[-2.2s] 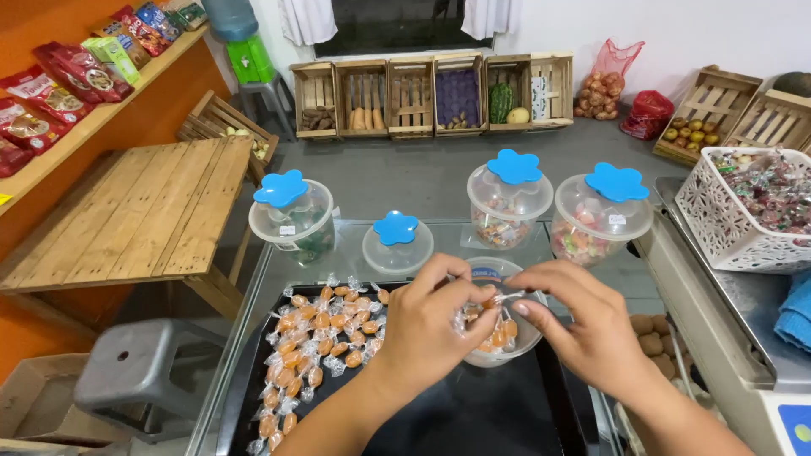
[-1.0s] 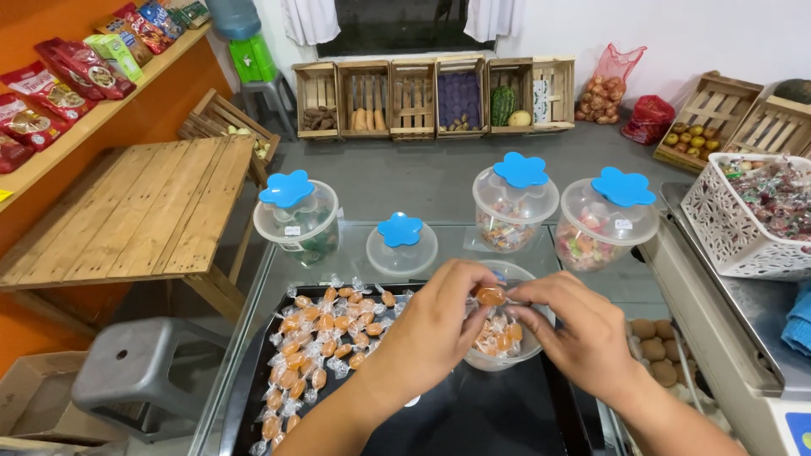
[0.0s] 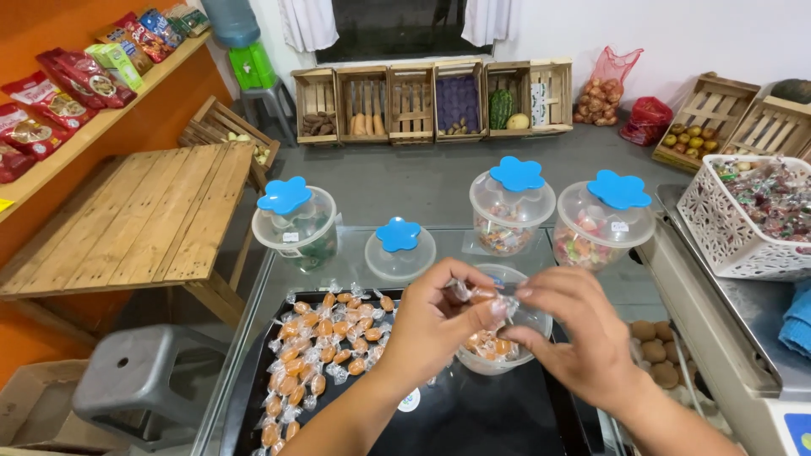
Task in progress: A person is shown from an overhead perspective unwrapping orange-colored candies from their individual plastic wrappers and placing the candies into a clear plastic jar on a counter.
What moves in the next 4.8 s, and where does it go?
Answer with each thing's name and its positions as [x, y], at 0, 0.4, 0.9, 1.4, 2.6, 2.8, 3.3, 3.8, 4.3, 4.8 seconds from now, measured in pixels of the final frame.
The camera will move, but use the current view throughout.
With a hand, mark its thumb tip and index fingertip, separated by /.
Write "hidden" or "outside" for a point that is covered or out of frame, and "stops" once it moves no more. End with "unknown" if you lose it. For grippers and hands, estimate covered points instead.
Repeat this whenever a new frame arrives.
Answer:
wrapped orange candy: [482, 296] [497, 310] hidden hidden hidden hidden hidden hidden hidden hidden
wrapped orange candy: hidden hidden hidden hidden [497, 318] [479, 322] [472, 304] [502, 304] hidden hidden
wrapped orange candy: hidden hidden hidden hidden hidden hidden hidden hidden [450, 273] [483, 309]
left hand: [503, 308]/[490, 290] [513, 320]/[504, 305] [500, 305]/[450, 330] [437, 314]/[417, 293] [497, 319]/[495, 301] [495, 329]/[489, 332] [498, 311]/[502, 307] [497, 311]/[506, 297] [471, 288]/[456, 230] [493, 326]/[492, 243]
right hand: [500, 338]/[524, 295] [529, 314]/[529, 311] [510, 320]/[512, 328] [507, 324]/[501, 304] [509, 323]/[504, 318] [522, 313]/[508, 315] [511, 340]/[529, 311] [528, 307]/[528, 306] [498, 307]/[495, 281] [503, 316]/[489, 293]

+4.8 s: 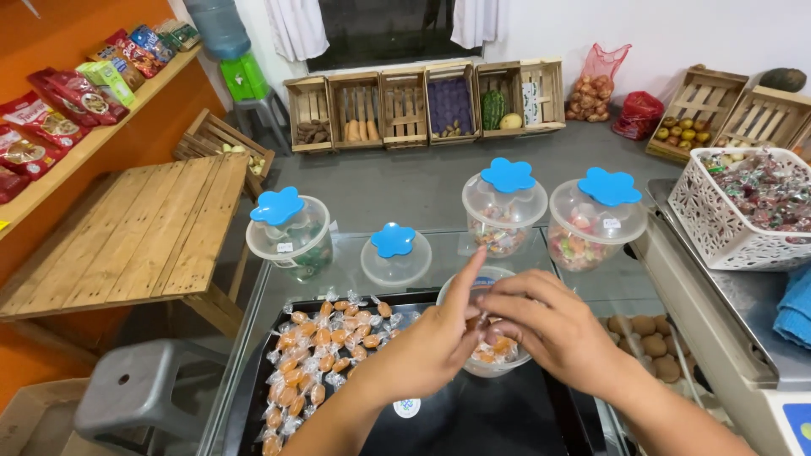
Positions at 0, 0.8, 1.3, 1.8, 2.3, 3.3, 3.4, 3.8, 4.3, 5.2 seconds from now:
wrapped orange candy: hidden hidden hidden hidden hidden [485, 313] [487, 316] [478, 298] [490, 318] hidden
left hand: [487, 333]/[482, 250] [492, 315]/[471, 290] [513, 348]/[482, 321] [454, 284]/[446, 286] [413, 346]/[441, 312] [459, 308]/[483, 309] [472, 301]/[480, 314] [494, 315]/[476, 294] [495, 316]/[491, 292] [430, 340]/[418, 334]
right hand: [496, 323]/[481, 300] [484, 338]/[499, 304] [518, 323]/[515, 323] [506, 314]/[500, 311] [490, 336]/[486, 313] [492, 324]/[509, 332] [497, 319]/[496, 332] [512, 310]/[515, 293] [515, 310]/[515, 310] [500, 315]/[499, 283]

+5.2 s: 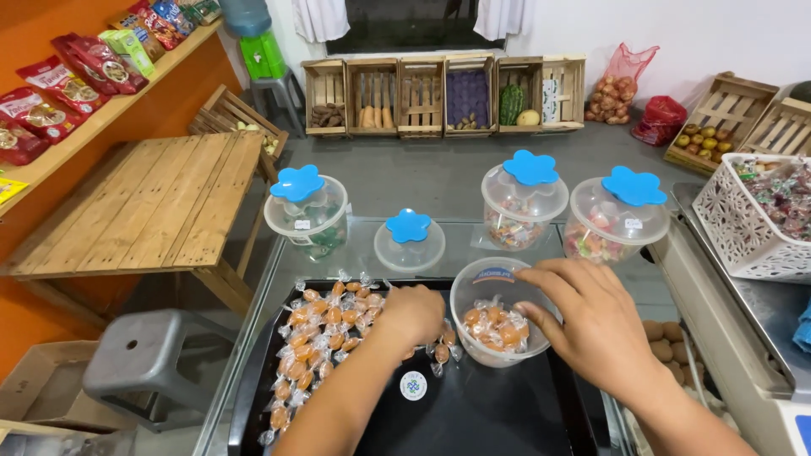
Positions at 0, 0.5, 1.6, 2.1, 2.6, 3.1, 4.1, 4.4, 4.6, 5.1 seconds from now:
wrapped orange candy: hidden hidden [501, 316] [513, 304] [496, 299] [496, 295] hidden hidden hidden hidden
left hand: [441, 328]/[429, 322] [430, 313]/[441, 307] [499, 325]/[498, 324] [510, 311]/[515, 304] [495, 304]/[492, 293] [467, 305]/[487, 303] [404, 303]/[412, 292] [404, 310]/[407, 294] [411, 309]/[417, 294] [406, 323]/[410, 317]
right hand: [520, 307]/[520, 274] [522, 313]/[521, 282] [541, 306]/[522, 310] [551, 306]/[551, 292] [509, 331]/[520, 309] [520, 282]/[514, 298] [567, 278]/[561, 280] [565, 278]/[560, 282] [569, 275]/[563, 280] [575, 280]/[570, 289]

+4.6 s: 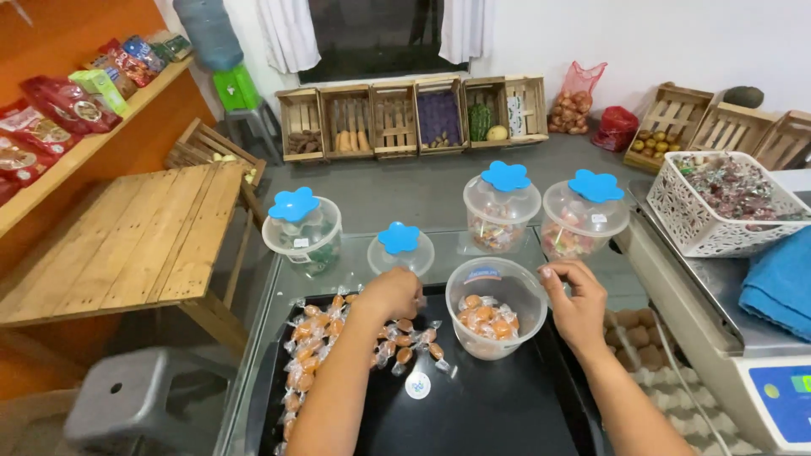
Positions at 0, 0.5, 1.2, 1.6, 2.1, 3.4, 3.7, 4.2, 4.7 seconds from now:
wrapped orange candy: hidden hidden [492, 261] [508, 274] [509, 273] [497, 264] [511, 263] hidden hidden
wrapped orange candy: hidden hidden hidden hidden hidden hidden hidden [454, 268] [498, 267]
left hand: [408, 313]/[412, 300] [403, 328]/[406, 322] [485, 273]/[492, 254] [517, 281]/[511, 263] [499, 256]/[496, 269] [491, 259]/[493, 262] [498, 273]/[515, 261] [454, 282]/[453, 242] [492, 295]/[501, 250]
right hand: [546, 267]/[541, 273] [552, 270]/[548, 279] [526, 275]/[525, 248] [527, 278]/[523, 260] [527, 285]/[508, 274] [519, 281]/[522, 264] [529, 262]/[522, 270] [507, 286]/[501, 258] [510, 275]/[497, 273]

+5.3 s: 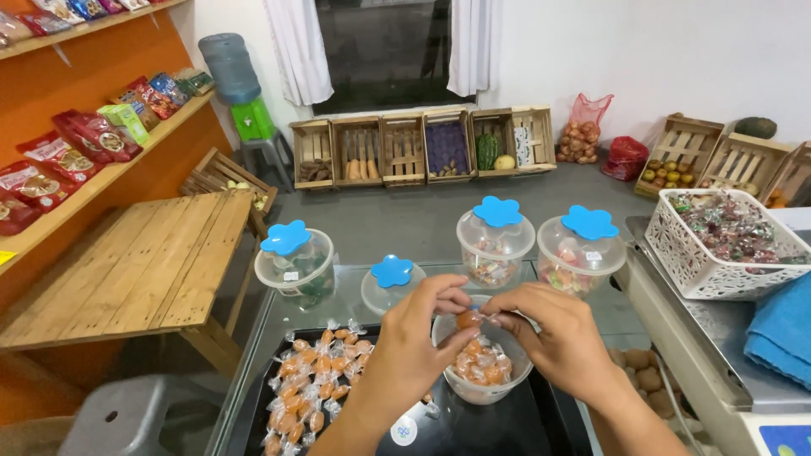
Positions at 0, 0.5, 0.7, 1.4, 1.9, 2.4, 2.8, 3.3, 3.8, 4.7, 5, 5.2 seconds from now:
wrapped orange candy: [468, 318] [481, 318] [477, 328] [478, 331] hidden hidden hidden hidden hidden hidden hidden hidden
wrapped orange candy: hidden hidden hidden hidden hidden hidden hidden hidden hidden [410, 306] [485, 317] [491, 332]
left hand: [479, 335]/[464, 282] [474, 321]/[483, 303] [496, 336]/[477, 312] [474, 331]/[485, 317] [471, 310]/[472, 288] [476, 322]/[475, 301] [469, 312]/[472, 308] [469, 307]/[475, 318] [408, 323]/[408, 304] [431, 323]/[423, 309] [506, 330]/[491, 308] [506, 332]/[494, 321]
right hand: [494, 314]/[489, 310] [527, 305]/[500, 320] [514, 311]/[496, 323] [505, 310]/[489, 322] [483, 342]/[494, 298] [505, 311]/[501, 305] [506, 311]/[505, 310] [507, 306]/[505, 297] [491, 315]/[486, 296] [499, 346]/[491, 307] [509, 348]/[506, 315] [516, 361]/[514, 322]

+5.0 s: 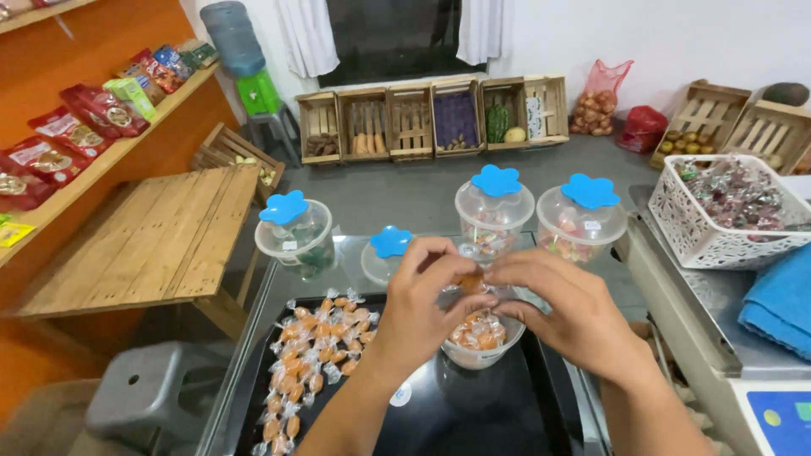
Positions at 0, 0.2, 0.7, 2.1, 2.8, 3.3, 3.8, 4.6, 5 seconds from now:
wrapped orange candy: [470, 281] [474, 295] [462, 320] hidden hidden hidden hidden hidden hidden
wrapped orange candy: hidden hidden hidden [459, 269] [467, 296] [469, 301] [464, 308] hidden hidden
left hand: [491, 294]/[476, 272] [490, 295]/[477, 284] [494, 336]/[494, 333] [442, 270]/[456, 259] [473, 305]/[464, 286] [470, 313]/[451, 277] [456, 285]/[457, 248] [386, 371]/[380, 349] [372, 370]/[387, 342]
right hand: [493, 311]/[490, 279] [498, 322]/[497, 285] [502, 326]/[487, 325] [484, 279]/[478, 264] [494, 296]/[491, 291] [484, 308]/[462, 300] [503, 290]/[486, 296] [502, 310]/[485, 276] [509, 334]/[488, 296]

